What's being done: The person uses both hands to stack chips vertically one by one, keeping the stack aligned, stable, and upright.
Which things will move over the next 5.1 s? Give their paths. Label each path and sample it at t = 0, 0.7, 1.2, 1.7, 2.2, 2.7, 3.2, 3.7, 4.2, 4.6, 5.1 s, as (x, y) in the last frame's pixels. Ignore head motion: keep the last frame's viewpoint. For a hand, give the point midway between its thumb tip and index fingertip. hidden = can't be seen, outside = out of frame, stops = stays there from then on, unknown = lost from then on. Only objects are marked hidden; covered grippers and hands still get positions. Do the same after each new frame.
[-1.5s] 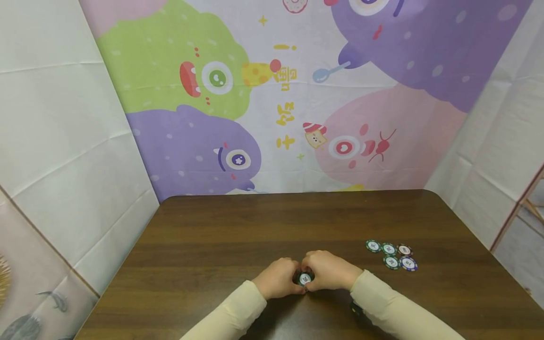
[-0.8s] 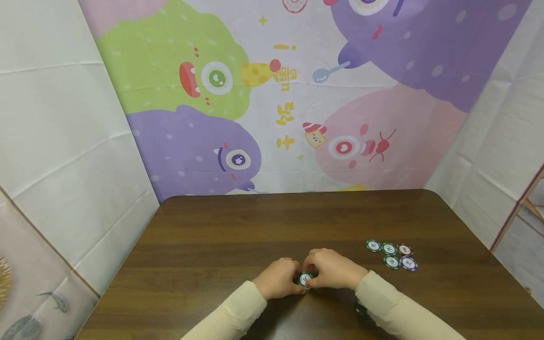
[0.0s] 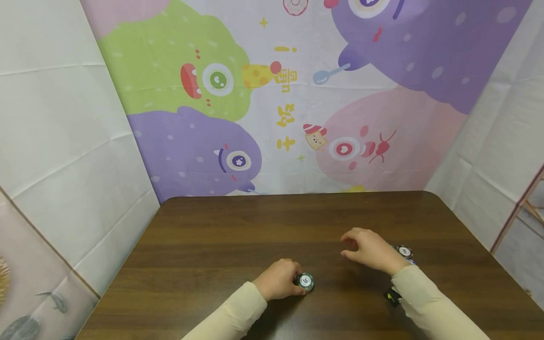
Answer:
green poker chip: (373, 247) (373, 247) (373, 247) (373, 247) (373, 246) (367, 244) (348, 245) (324, 256) (312, 268) (307, 275) (306, 279)
right hand: (336, 243) (363, 238) (366, 244) (366, 245) (365, 244) (360, 242) (342, 242) (320, 253) (308, 264) (304, 270) (301, 275)

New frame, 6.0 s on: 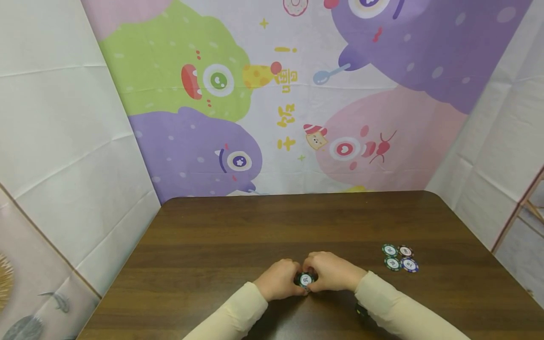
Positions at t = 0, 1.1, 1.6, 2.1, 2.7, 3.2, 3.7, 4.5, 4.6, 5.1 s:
green poker chip: (393, 263) (393, 263) (393, 263) (393, 263) (392, 263) (392, 263) (392, 262) (366, 255) (360, 254) (330, 256)
right hand: (302, 275) (340, 254) (372, 254) (390, 255) (386, 260) (385, 261) (385, 262) (359, 251) (354, 250) (325, 253)

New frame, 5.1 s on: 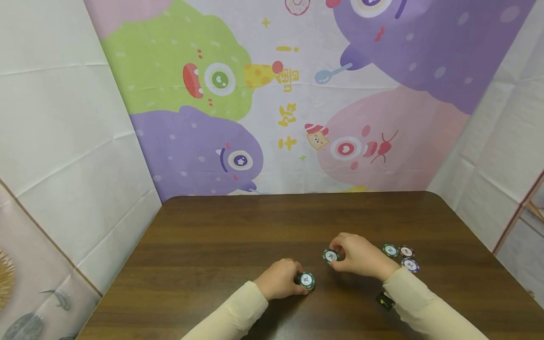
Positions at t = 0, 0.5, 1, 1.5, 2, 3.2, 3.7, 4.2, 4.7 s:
green poker chip: (331, 256) (310, 267) (307, 274) stops
right hand: (325, 252) (306, 263) (304, 271) (302, 275) (300, 275) (333, 247) (364, 240) (379, 241) (385, 251)

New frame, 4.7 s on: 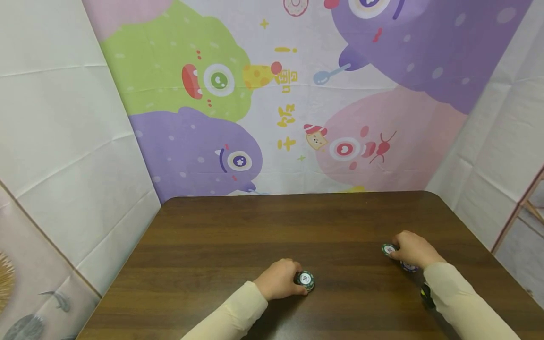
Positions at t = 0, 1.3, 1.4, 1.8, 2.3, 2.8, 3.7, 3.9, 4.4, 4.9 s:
green poker chip: (388, 249) (385, 248) (384, 248) (371, 244) (342, 247) (315, 261) (304, 277) stops
right hand: (384, 251) (379, 247) (377, 246) (363, 243) (337, 245) (312, 258) (301, 273) stops

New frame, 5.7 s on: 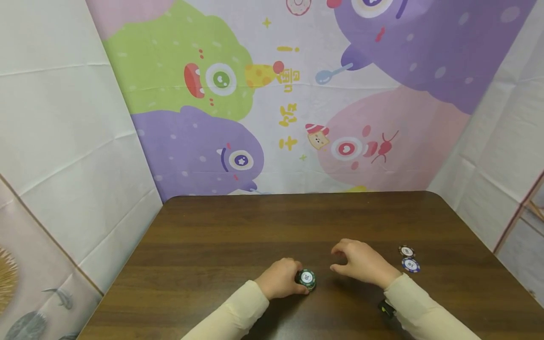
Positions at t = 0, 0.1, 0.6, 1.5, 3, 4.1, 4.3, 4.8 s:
blue poker chip: (411, 265) (411, 265) (410, 265) (409, 265) (389, 259) (328, 261) (319, 264) (306, 273)
right hand: (326, 256) (332, 254) (369, 248) (399, 258) (380, 255) (322, 257) (314, 260) (302, 268)

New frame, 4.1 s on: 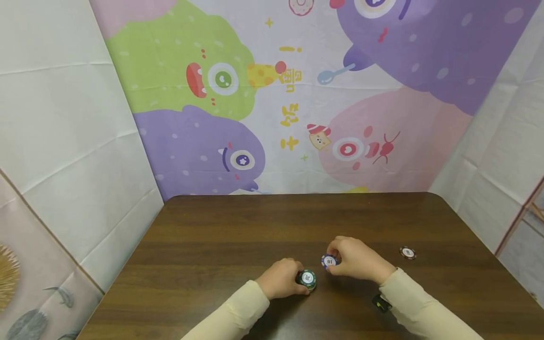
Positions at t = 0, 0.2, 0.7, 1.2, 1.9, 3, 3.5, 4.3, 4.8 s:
blue poker chip: (329, 262) (320, 264) (307, 273) stops
right hand: (323, 257) (315, 261) (303, 268) (302, 272) (302, 272) (344, 241) (373, 233) (402, 241) (398, 248)

